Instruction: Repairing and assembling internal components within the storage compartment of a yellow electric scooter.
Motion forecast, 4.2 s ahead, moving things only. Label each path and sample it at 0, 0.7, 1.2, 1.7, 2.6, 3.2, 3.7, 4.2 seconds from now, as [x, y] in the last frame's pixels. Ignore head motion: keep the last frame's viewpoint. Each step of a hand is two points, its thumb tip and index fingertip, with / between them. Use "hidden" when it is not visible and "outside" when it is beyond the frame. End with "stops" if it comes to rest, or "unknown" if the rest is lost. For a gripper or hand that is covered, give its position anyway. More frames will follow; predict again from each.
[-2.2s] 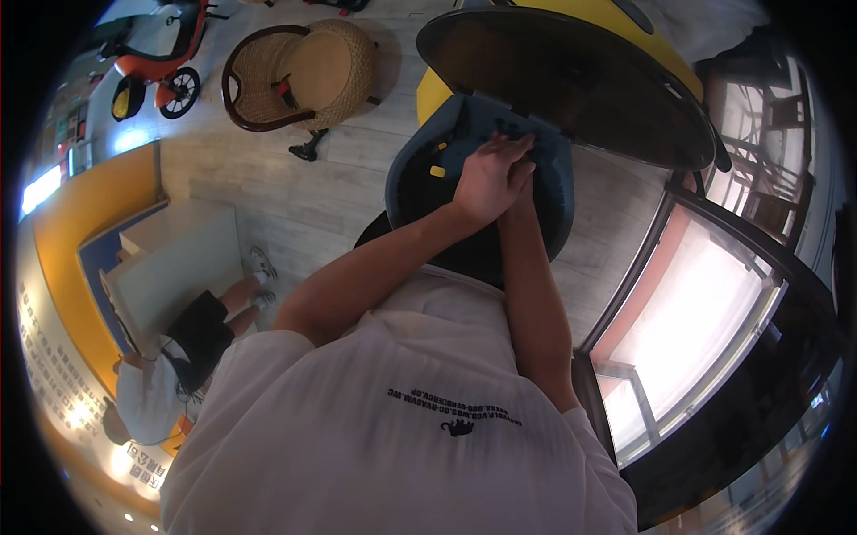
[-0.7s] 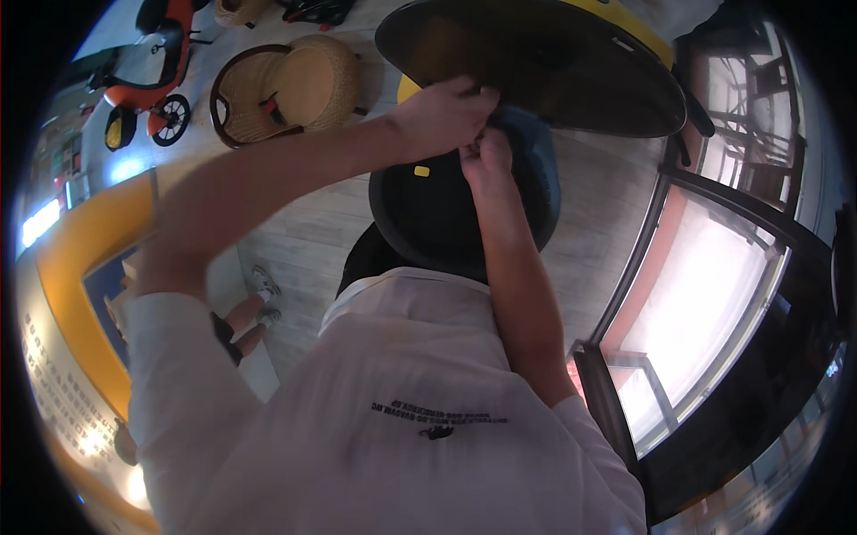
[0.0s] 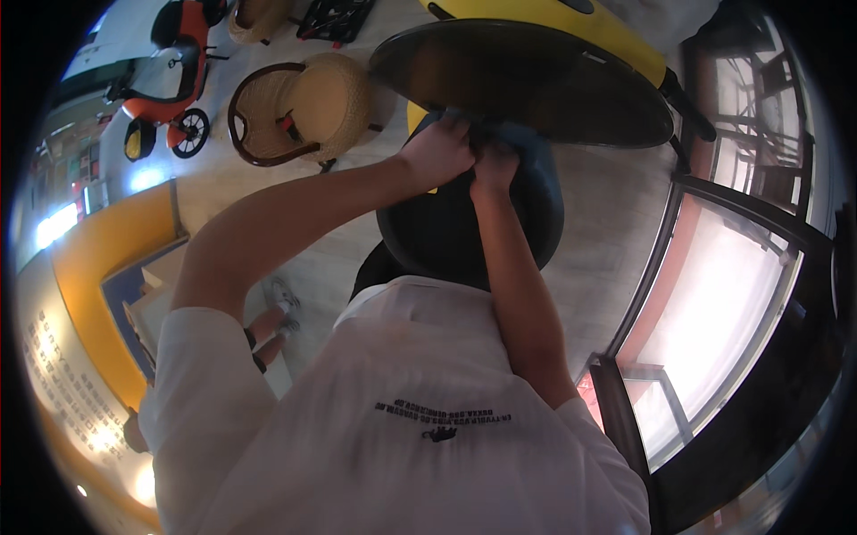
small black wrench: [474, 139] [468, 133] [458, 138] [507, 151] [518, 149] [518, 140] [475, 130] [463, 136]
left hand: [453, 158]/[455, 151] [446, 142]/[446, 138] [435, 142]/[436, 136] [514, 169]/[515, 156] [528, 162]/[527, 157] [526, 149]/[526, 147] [463, 131]/[463, 120] [440, 151]/[445, 141]
right hand: [478, 136]/[476, 140] [478, 137]/[478, 138] [474, 138]/[471, 137] [479, 138]/[473, 132] [486, 155]/[480, 150] [488, 149]/[482, 145] [492, 139]/[489, 136] [484, 136]/[484, 138]

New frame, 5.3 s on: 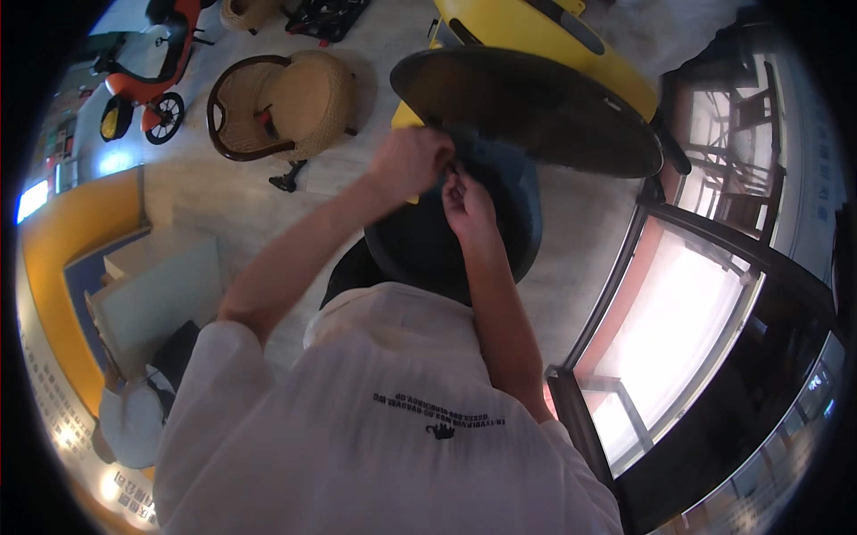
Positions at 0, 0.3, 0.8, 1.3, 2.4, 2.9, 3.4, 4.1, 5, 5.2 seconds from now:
small black wrench: [451, 162] [510, 184] [486, 186] [488, 180] [498, 188] [498, 184] [498, 176] [516, 161] [500, 172] [510, 192]
left hand: [444, 156]/[446, 153] [517, 202]/[521, 188] [488, 171]/[482, 171] [488, 163]/[491, 165] [492, 169]/[497, 169] [492, 165]/[496, 166] [493, 164]/[496, 163] [492, 158]/[498, 163] [495, 166]/[503, 165] [501, 175]/[507, 175]
right hand: [460, 167]/[457, 163] [505, 180]/[493, 168] [495, 174]/[493, 172] [507, 186]/[499, 176] [513, 169]/[505, 172] [513, 167]/[504, 170] [514, 163]/[504, 166] [506, 158]/[505, 161] [499, 180]/[496, 170] [519, 185]/[514, 186]

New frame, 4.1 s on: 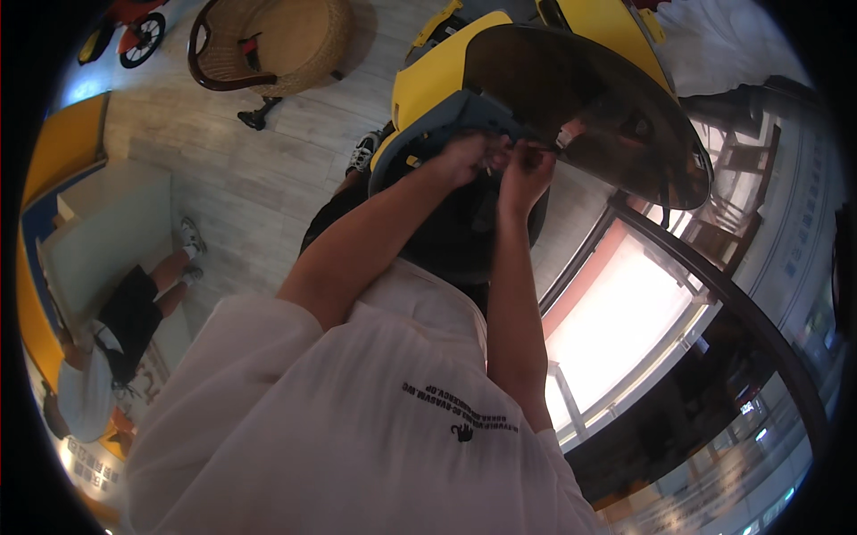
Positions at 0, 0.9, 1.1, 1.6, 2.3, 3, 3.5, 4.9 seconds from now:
small black wrench: [533, 147] [514, 154] [517, 175] [511, 160] [511, 156] [517, 156] hidden [471, 170]
left hand: [505, 137]/[509, 142] [503, 144]/[510, 144] [509, 155]/[513, 156] [500, 140]/[508, 145] [502, 140]/[509, 144] [503, 141]/[508, 145] [508, 139]/[520, 144] [481, 147]/[478, 156]
right hand: [523, 141]/[521, 144] [511, 161]/[510, 151] [529, 171]/[521, 170] [532, 154]/[519, 152] [534, 153]/[520, 151] [531, 151]/[517, 149] [522, 138]/[520, 137] [487, 154]/[476, 155]

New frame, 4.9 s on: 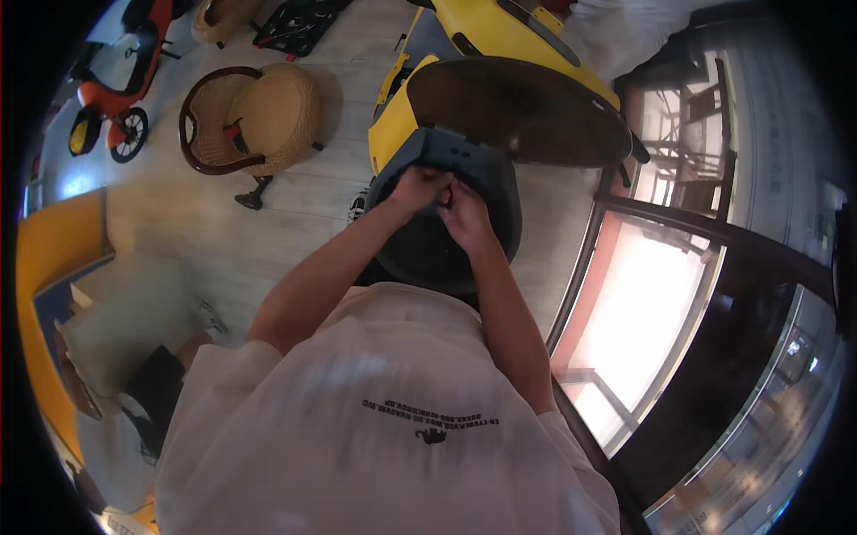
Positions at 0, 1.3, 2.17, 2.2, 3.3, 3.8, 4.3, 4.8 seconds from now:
small black wrench: [446, 195] [446, 191] [457, 191] [458, 191] [465, 190] hidden hidden hidden
left hand: [449, 173]/[449, 182] [452, 166]/[447, 170] [456, 160]/[462, 165] [456, 161]/[462, 166] [458, 156]/[467, 159] [462, 153]/[465, 158] [473, 154]/[483, 154] [479, 151]/[487, 150]
right hand: [456, 178]/[447, 181] [450, 188]/[445, 193] [449, 188]/[449, 188] [450, 188]/[449, 188] [468, 191]/[460, 191] [467, 189]/[464, 191] [469, 189]/[472, 182] [471, 183]/[466, 176]

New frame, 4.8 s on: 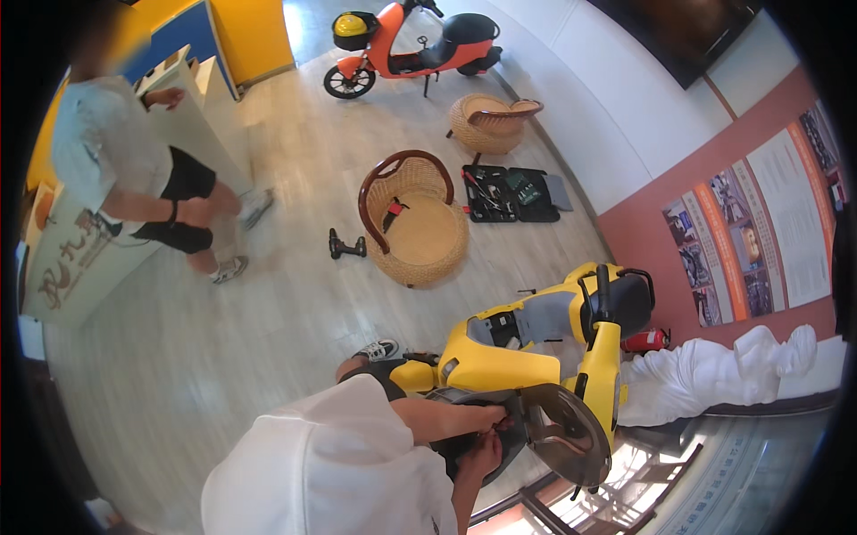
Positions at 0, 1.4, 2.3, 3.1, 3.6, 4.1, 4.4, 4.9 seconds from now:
right hand: [496, 434]/[495, 427] [490, 438]/[489, 438] [475, 467]/[476, 466] [471, 466]/[472, 465] stops

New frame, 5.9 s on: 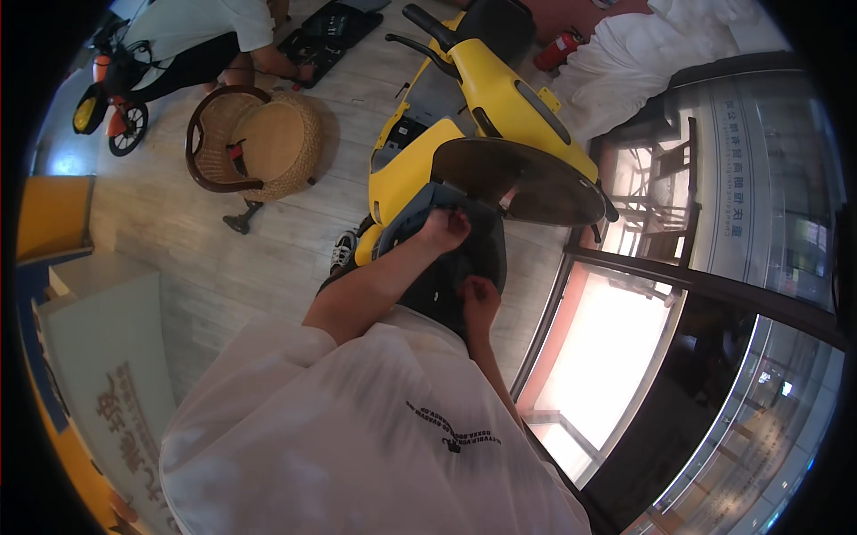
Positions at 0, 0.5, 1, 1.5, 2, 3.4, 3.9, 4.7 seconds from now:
left hand: [450, 208]/[455, 209] [457, 206]/[466, 209] [455, 205]/[461, 207] [459, 204]/[459, 206] [467, 207]/[470, 206] [454, 247]/[454, 252] [458, 228]/[459, 225] [457, 229]/[456, 225]
right hand: [469, 281]/[469, 280] [472, 283]/[472, 279] [472, 284]/[471, 280] [472, 282]/[472, 279] [476, 282]/[477, 279] [482, 257]/[479, 250] [456, 243]/[462, 240] [452, 246]/[456, 242]

